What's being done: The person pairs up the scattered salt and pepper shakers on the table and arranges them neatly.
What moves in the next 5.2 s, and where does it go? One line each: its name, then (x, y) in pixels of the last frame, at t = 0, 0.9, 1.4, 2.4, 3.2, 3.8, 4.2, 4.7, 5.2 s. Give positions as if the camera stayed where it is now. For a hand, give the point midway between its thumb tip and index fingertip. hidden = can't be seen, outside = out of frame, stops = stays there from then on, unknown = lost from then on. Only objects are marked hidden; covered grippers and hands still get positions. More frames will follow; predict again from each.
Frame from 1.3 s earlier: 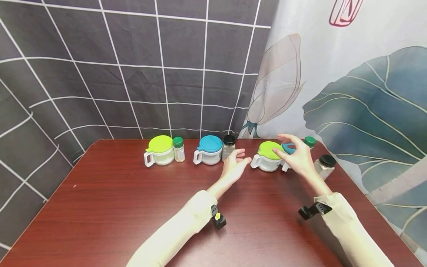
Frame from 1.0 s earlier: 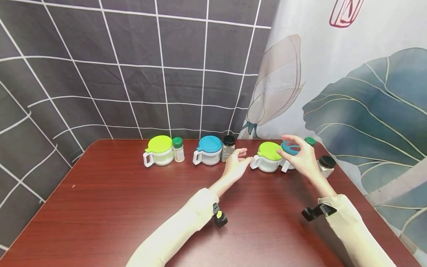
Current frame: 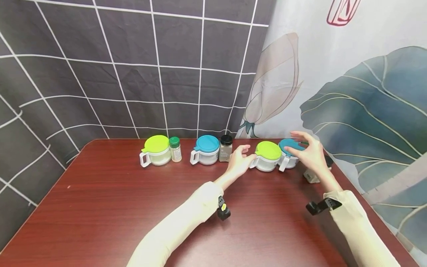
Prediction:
right hand: (292, 140) (301, 138) (307, 137) (313, 136) (315, 137) (315, 139) (314, 139) stops

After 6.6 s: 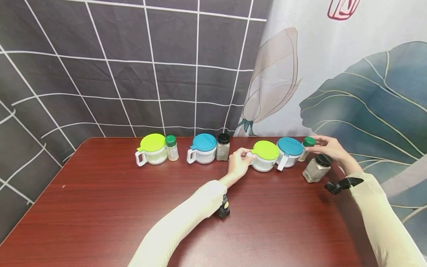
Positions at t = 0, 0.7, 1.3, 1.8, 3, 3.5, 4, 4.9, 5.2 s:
white seasoning pot with lime-green lid: (265, 156) (264, 156) (263, 157) (264, 158) (260, 160) (259, 160) (256, 161) (251, 162) (249, 161)
small shaker with green cap: (306, 148) (309, 148) (311, 146) (312, 146) (315, 145) (314, 144) (314, 143) (304, 145) (300, 146)
left hand: (256, 153) (256, 155) (255, 155) (256, 156) (252, 158) (250, 159) (246, 160) (241, 159) (239, 160)
right hand: (312, 143) (315, 142) (317, 142) (320, 141) (323, 138) (322, 137) (322, 136) (311, 137) (306, 140)

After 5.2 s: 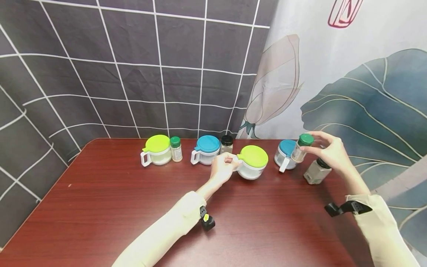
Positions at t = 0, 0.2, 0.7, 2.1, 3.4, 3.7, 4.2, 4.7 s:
white seasoning pot with lime-green lid: (252, 162) (251, 162) (246, 163) (229, 165) (220, 167) (218, 167) (215, 168) (213, 169)
small shaker with green cap: (302, 148) (299, 149) (292, 151) (270, 159) (256, 164) (252, 166) (247, 167) (239, 168)
left hand: (242, 160) (240, 161) (236, 162) (219, 165) (209, 167) (207, 168) (203, 169) (201, 170)
right hand: (308, 141) (305, 142) (297, 145) (275, 153) (260, 159) (256, 160) (250, 161) (241, 162)

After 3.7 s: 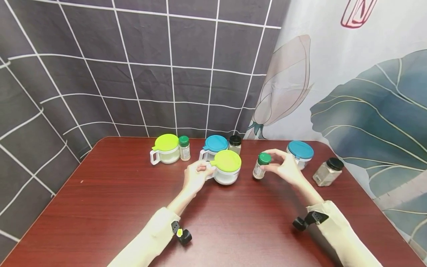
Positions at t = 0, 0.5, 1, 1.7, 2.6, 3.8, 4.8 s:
white seasoning pot with lime-green lid: (227, 167) (223, 168) (221, 168) (218, 168) (211, 167) (197, 168) (183, 169)
small shaker with green cap: (261, 166) (255, 168) (247, 168) (238, 169) (231, 167) (216, 167) (202, 169)
left hand: (215, 168) (212, 169) (210, 169) (207, 169) (199, 168) (184, 169) (169, 171)
right hand: (265, 160) (259, 162) (250, 163) (240, 164) (233, 162) (218, 162) (204, 164)

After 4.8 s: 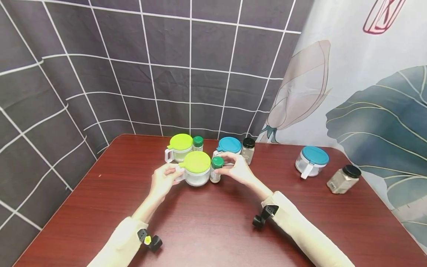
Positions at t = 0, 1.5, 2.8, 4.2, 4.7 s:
white seasoning pot with lime-green lid: (197, 168) (184, 170) stops
small shaker with green cap: (216, 170) (207, 169) (203, 167) stops
left hand: (184, 170) (170, 172) (165, 170) (165, 169) (161, 163)
right hand: (218, 165) (208, 164) (205, 164) stops

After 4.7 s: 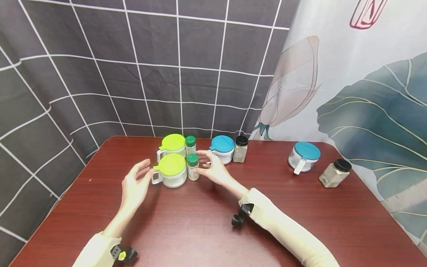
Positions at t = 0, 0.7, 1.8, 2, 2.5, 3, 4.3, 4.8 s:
left hand: (152, 165) (173, 162) (215, 166) (219, 165) (229, 163) (241, 163) (262, 158) (270, 154)
right hand: (196, 161) (206, 161) (233, 157) (237, 155) (253, 153) (270, 153) (301, 150) (309, 150)

